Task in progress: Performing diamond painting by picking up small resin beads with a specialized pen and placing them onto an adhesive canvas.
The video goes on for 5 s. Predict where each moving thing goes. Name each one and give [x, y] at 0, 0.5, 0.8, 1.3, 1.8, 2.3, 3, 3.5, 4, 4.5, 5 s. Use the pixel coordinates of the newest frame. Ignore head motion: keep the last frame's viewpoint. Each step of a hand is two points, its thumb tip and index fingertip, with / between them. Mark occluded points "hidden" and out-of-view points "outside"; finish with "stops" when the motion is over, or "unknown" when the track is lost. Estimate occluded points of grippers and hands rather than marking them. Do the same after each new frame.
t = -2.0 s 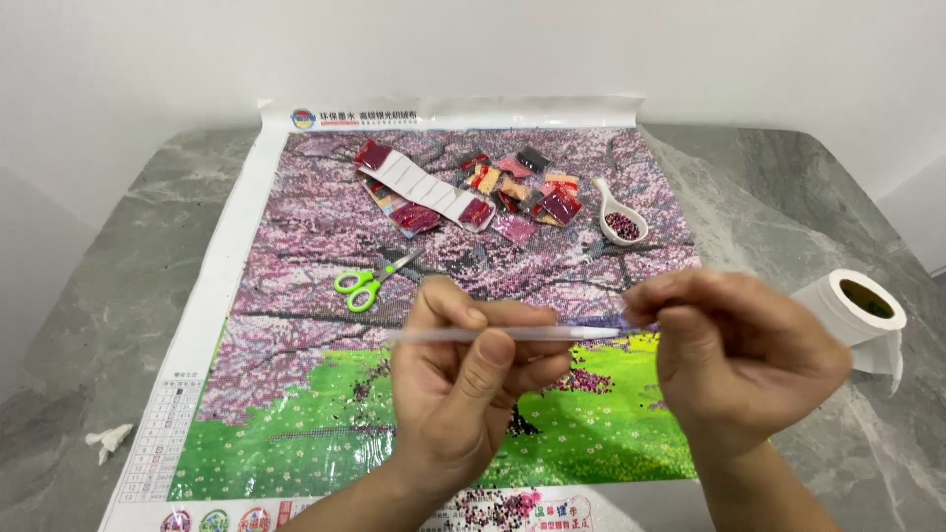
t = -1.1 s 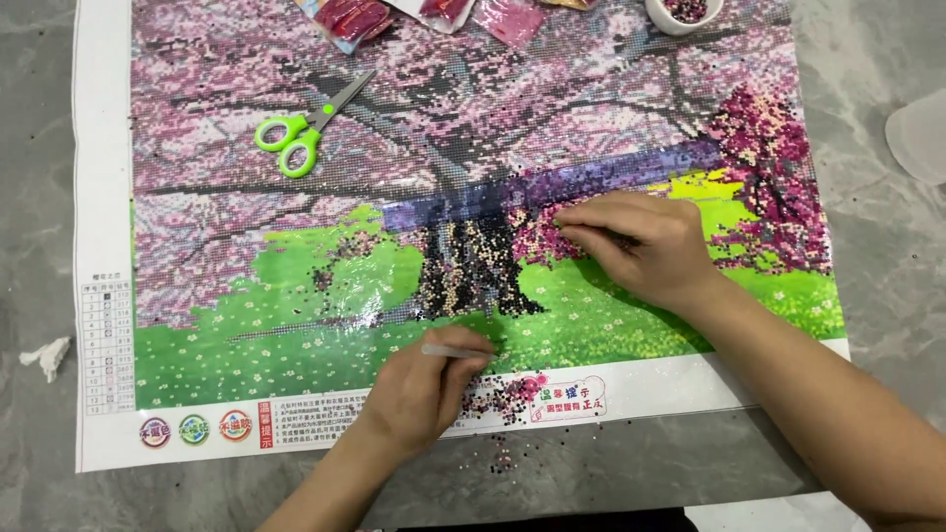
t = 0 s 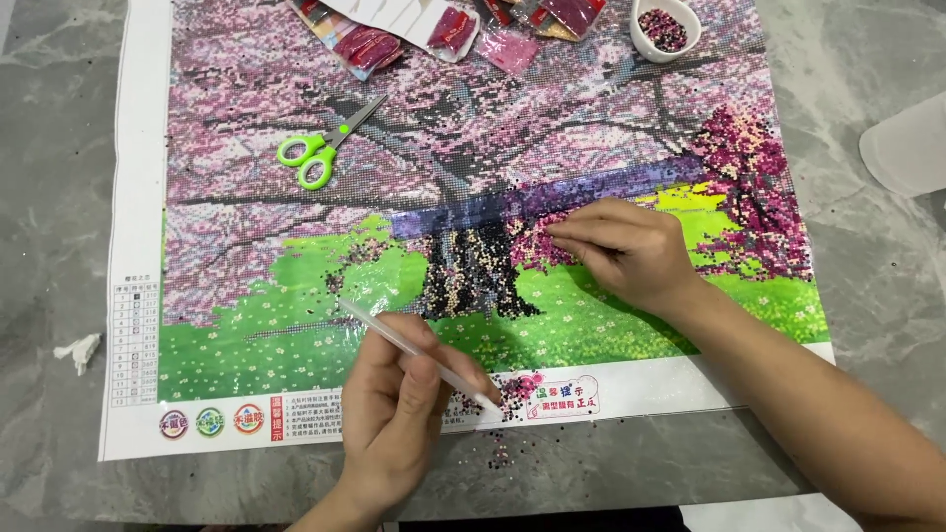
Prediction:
translucent white diamond painting pen: [420, 356] [428, 383] [401, 396] [470, 356] [473, 353] [453, 337] [414, 331] [416, 332] [406, 357] [428, 392] [433, 412]
left hand: [426, 362]/[436, 349] [427, 390]/[440, 369] [428, 403]/[435, 386] [490, 359]/[490, 343] [490, 352]/[495, 337] [474, 341]/[480, 332] [430, 333]/[436, 318] [431, 332]/[437, 320] [434, 355]/[439, 342] [466, 395]/[459, 381] [471, 419]/[458, 404]
right hand: [557, 244]/[553, 234] [553, 249]/[553, 239] [552, 248]/[551, 240] [553, 244]/[550, 240] [552, 235]/[547, 236] [552, 236]/[547, 237] [502, 337]/[497, 351] [505, 342]/[503, 353] [511, 339]/[500, 338] [519, 379]/[519, 363] [538, 363]/[547, 364]

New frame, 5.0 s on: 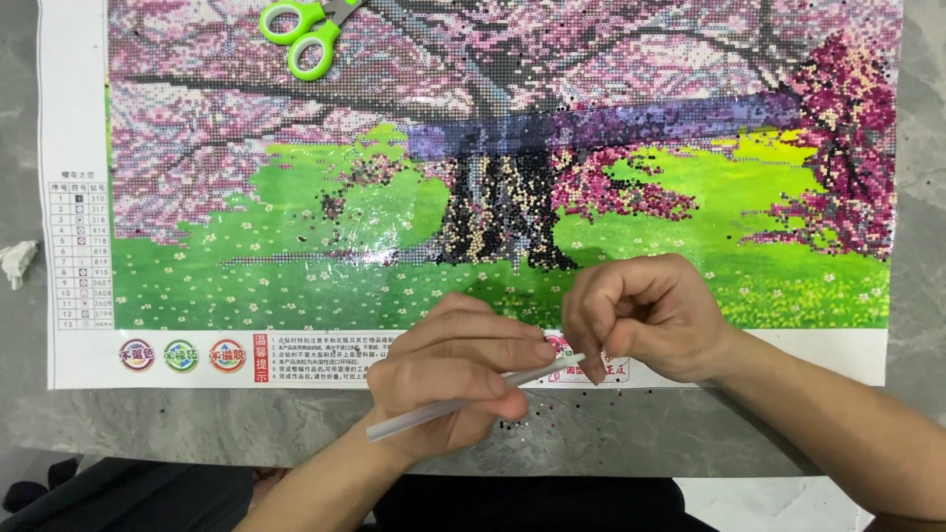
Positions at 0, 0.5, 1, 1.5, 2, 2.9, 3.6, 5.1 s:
translucent white diamond painting pen: [473, 396] [511, 434] [553, 414] [567, 419] [496, 373] [496, 291] stops
left hand: [522, 411]/[505, 388] [578, 445]/[576, 428] [587, 403]/[606, 397] [595, 405]/[608, 405] [550, 356]/[556, 371] [508, 316]/[494, 315] [517, 317]/[507, 312] [540, 302]/[519, 287]
right hand: [609, 346]/[606, 341] [663, 319]/[645, 324] [676, 332]/[650, 319] [664, 348]/[637, 326] [670, 325]/[652, 325] [611, 286]/[618, 260] [586, 279]/[615, 260] [601, 328]/[616, 309]

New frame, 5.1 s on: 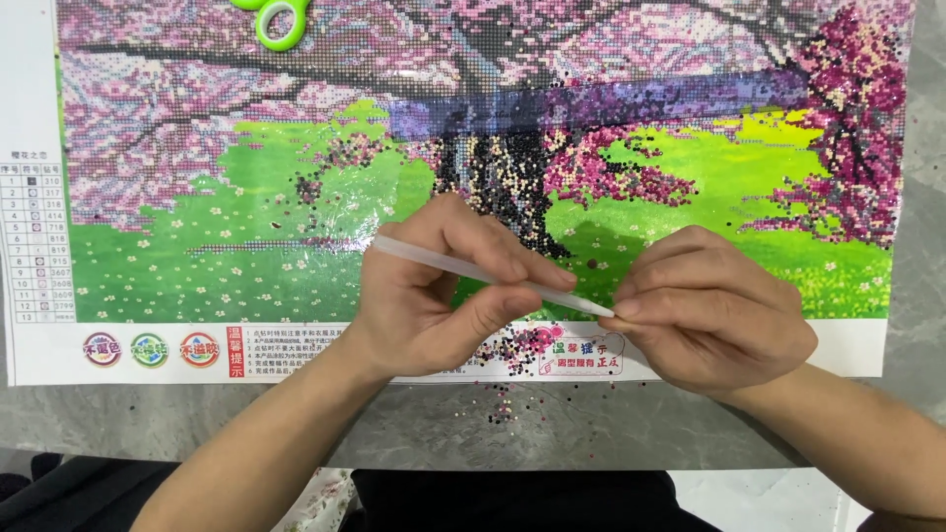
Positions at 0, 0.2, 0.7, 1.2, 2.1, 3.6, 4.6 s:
translucent white diamond painting pen: [492, 276] [496, 280] [489, 276] [504, 208] [556, 197] [529, 181] [530, 185]
left hand: [538, 295]/[515, 279] [538, 300]/[514, 278] [528, 290]/[505, 269] [545, 219]/[554, 205] [566, 217]/[573, 183] [548, 196]/[543, 175] [546, 202]/[543, 181]
right hand: [602, 321]/[619, 301] [606, 313]/[628, 296] [619, 295]/[638, 279] [578, 253]/[583, 257] [579, 244]/[590, 244] [604, 256]/[619, 241] [554, 265]/[556, 246]

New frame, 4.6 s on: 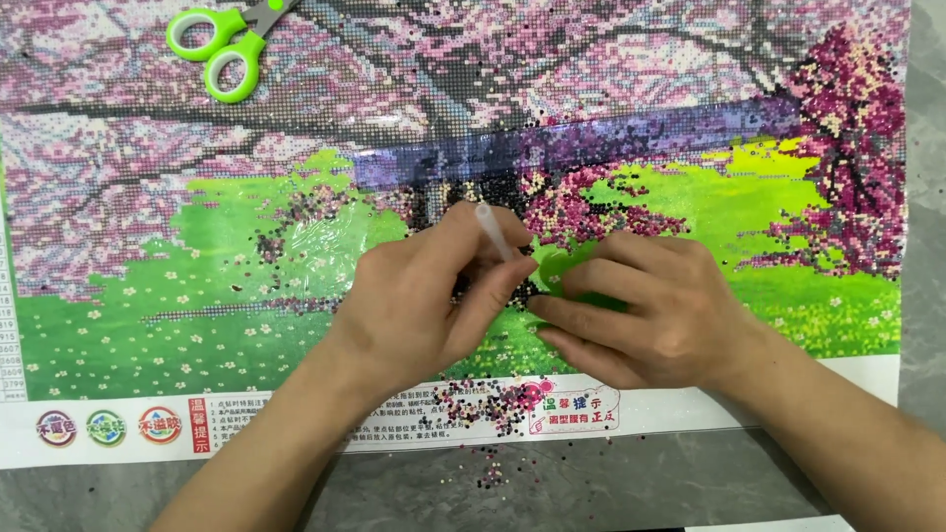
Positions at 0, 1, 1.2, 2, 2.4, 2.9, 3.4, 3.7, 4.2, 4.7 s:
translucent white diamond painting pen: [503, 248] [488, 248] [495, 263] [484, 285] [480, 309] [470, 354] [485, 355] [489, 354] [479, 334] [450, 271]
left hand: [521, 266]/[517, 244] [529, 274]/[514, 246] [538, 286]/[523, 262] [535, 316]/[523, 284] [536, 335]/[530, 308] [535, 344]/[522, 328] [546, 343]/[529, 323] [544, 337]/[536, 321] [538, 326]/[525, 306] [509, 263]/[491, 255]
right hand: [535, 330]/[536, 309] [533, 327]/[548, 285] [538, 330]/[554, 299] [558, 366]/[573, 328] [572, 379]/[583, 339] [586, 292]/[571, 286] [582, 298]/[572, 290] [583, 296]/[571, 288] [567, 310]/[560, 265] [599, 219]/[591, 209]

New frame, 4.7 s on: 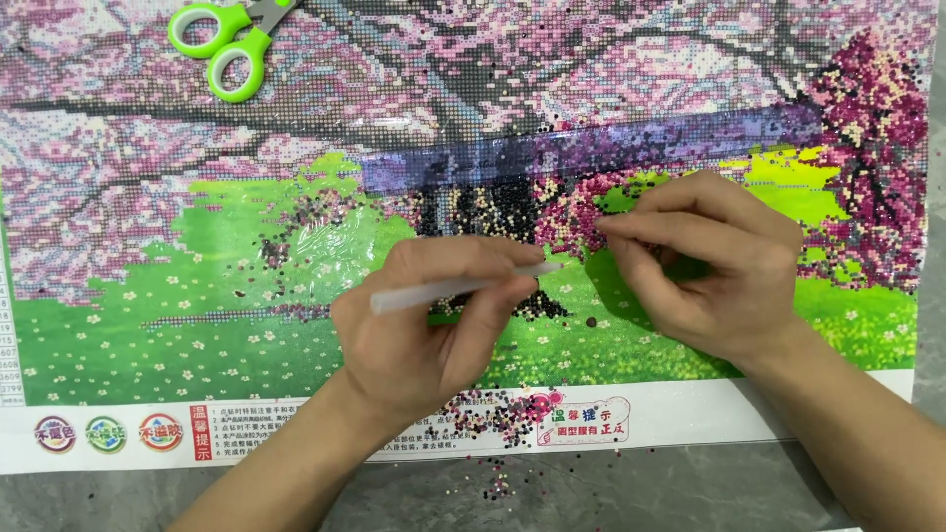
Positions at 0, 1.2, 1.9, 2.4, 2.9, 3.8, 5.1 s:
translucent white diamond painting pen: [461, 287] [535, 230] [556, 227] [518, 217] [511, 221] [615, 434] [641, 445]
translucent blue plastic ruler: [593, 149] [593, 149] [593, 149] [593, 149] [593, 149] [563, 154] [589, 255]
left hand: [523, 279]/[504, 271] [558, 232]/[556, 214] [571, 235]/[567, 207] [551, 222]/[547, 211] [551, 227]/[546, 216] [616, 449]/[603, 459] [558, 289]/[565, 230]
right hand: [613, 229]/[605, 219] [598, 242]/[585, 233] [591, 245]/[583, 230] [578, 249]/[565, 230] [565, 257]/[558, 228] [679, 166]/[612, 102] [912, 357]/[839, 283]

